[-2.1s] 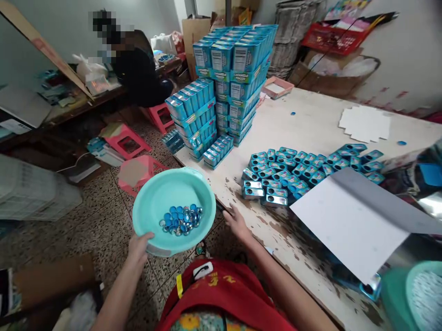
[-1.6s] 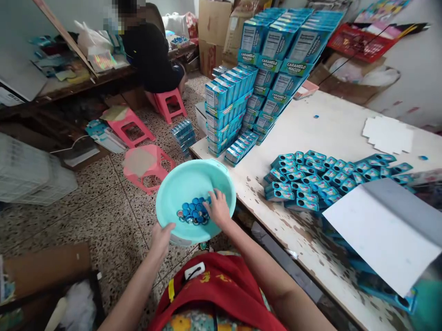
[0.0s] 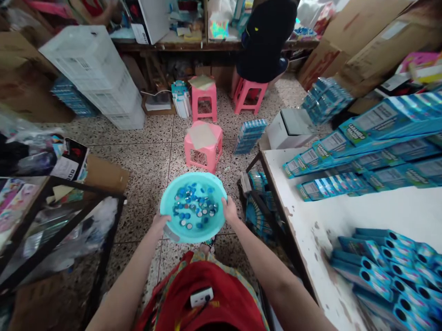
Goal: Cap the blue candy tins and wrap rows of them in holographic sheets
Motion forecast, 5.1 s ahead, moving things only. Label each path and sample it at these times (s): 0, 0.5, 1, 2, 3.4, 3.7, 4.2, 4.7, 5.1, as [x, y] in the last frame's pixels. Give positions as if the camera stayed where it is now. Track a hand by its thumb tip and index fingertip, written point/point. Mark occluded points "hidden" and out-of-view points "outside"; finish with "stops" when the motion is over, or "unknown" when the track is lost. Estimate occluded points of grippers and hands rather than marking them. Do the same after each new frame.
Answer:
teal plastic basin of blue caps: [194, 207] [209, 196] [232, 193] [292, 215] outside stops
handful of blue metal caps: hidden hidden hidden [334, 245] outside outside outside outside outside
left hand: [170, 219]/[170, 213] [182, 209]/[180, 204] [209, 204]/[207, 198] [276, 215]/[271, 207] outside outside [429, 235]/[420, 232] [409, 236]/[416, 232] outside
right hand: [223, 198]/[224, 202] [245, 196]/[240, 194] [249, 202]/[255, 192] [349, 238]/[334, 233] outside outside outside outside outside

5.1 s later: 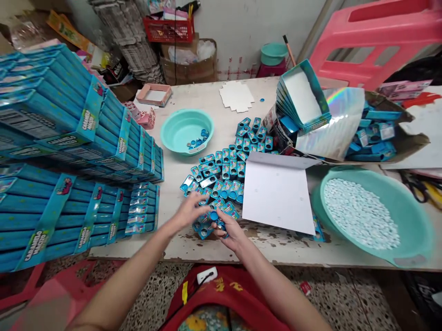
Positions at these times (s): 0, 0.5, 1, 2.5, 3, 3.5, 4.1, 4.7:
handful of blue metal caps: [218, 222] [216, 229] [220, 229] [234, 247] [248, 260] [232, 247] hidden hidden
round blue cap: hidden hidden hidden hidden hidden hidden [179, 180] [176, 168]
left hand: [205, 208]/[206, 200] [186, 195]/[184, 191] [195, 196]/[190, 190] [199, 200]/[195, 193] [248, 261]/[252, 263] [224, 223]/[226, 223] [157, 219]/[157, 216] [179, 169]/[176, 167]
right hand: [216, 210]/[215, 213] [214, 216]/[212, 217] [218, 211]/[212, 219] [238, 232]/[231, 234] [244, 237]/[241, 238] [231, 234]/[230, 238] [237, 245]/[237, 243] [242, 234]/[242, 237]

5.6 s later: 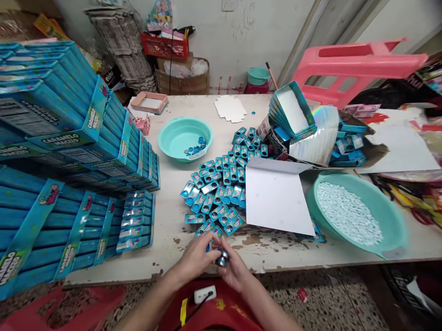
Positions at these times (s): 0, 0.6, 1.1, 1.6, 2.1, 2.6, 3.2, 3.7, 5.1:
handful of blue metal caps: [222, 258] [238, 250] [241, 238] [238, 244] [237, 242] [235, 237] [235, 250] [223, 255] [236, 254]
left hand: [217, 255]/[221, 250] [204, 208]/[205, 202] [208, 206]/[207, 194] [234, 234]/[237, 237] [202, 219]/[198, 212] [224, 228]/[220, 224] [233, 253]/[235, 249] [222, 254]/[221, 256] [240, 270]/[241, 266]
right hand: [221, 238]/[212, 246] [236, 237]/[232, 242] [237, 227]/[233, 231] [238, 224]/[230, 235] [237, 239]/[234, 234] [238, 228]/[237, 235] [234, 235]/[232, 238] [225, 243]/[224, 249] [238, 241]/[236, 242]

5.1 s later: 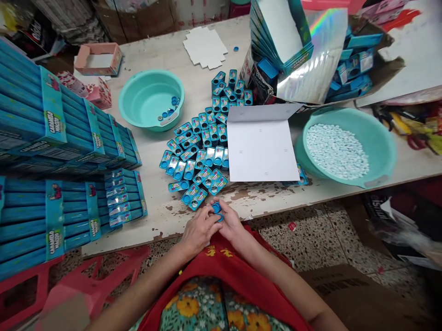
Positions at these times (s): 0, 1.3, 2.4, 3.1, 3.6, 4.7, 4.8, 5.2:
handful of blue metal caps: [217, 211] [218, 206] [230, 199] [230, 199] [229, 194] hidden hidden hidden
left hand: [220, 223]/[223, 219] [197, 200]/[195, 193] [224, 190]/[220, 181] [208, 180]/[205, 175] [210, 176]/[208, 170] [190, 177]/[191, 167] stops
right hand: [218, 200]/[217, 200] [220, 199]/[219, 197] [233, 194]/[230, 190] [230, 195]/[231, 192] [236, 184]/[226, 186] [169, 111]/[168, 104] [156, 107]/[155, 96] [164, 132]/[163, 128]

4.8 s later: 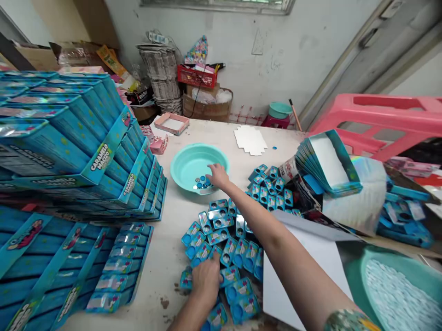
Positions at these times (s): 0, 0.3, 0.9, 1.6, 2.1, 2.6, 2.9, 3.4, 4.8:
handful of blue metal caps: hidden hidden hidden [228, 295] [251, 304] [253, 279] [250, 289] [241, 266] hidden
left hand: [214, 277]/[216, 254] [213, 278]/[215, 252] [219, 275]/[218, 262] [225, 288]/[234, 287] [229, 255]/[228, 249] [245, 268]/[244, 260] [247, 272]/[249, 276] [243, 270]/[240, 273] [225, 233]/[224, 221]
right hand: [207, 179]/[209, 169] [201, 198]/[201, 192] [206, 175]/[207, 182] [228, 279]/[228, 299] [251, 291]/[244, 296] [260, 271]/[245, 274] [252, 264]/[245, 271] [249, 268]/[242, 258] [244, 233]/[242, 225]

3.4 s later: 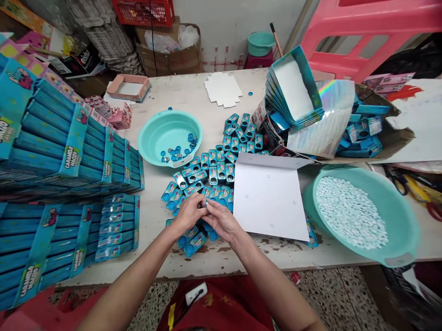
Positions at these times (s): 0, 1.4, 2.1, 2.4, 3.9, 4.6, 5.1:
handful of blue metal caps: hidden hidden hidden [180, 156] [208, 200] [204, 196] [207, 192]
left hand: [208, 208]/[206, 210] [198, 186]/[197, 177] [195, 151]/[193, 152] [186, 150]/[183, 149] [183, 186]/[180, 181] [198, 195]/[203, 192] [193, 180]/[190, 176]
right hand: [208, 204]/[205, 199] [214, 182]/[212, 175] [215, 180]/[213, 169] [214, 177]/[214, 172] [204, 192]/[203, 189] [199, 190]/[198, 189] [207, 189]/[212, 186]

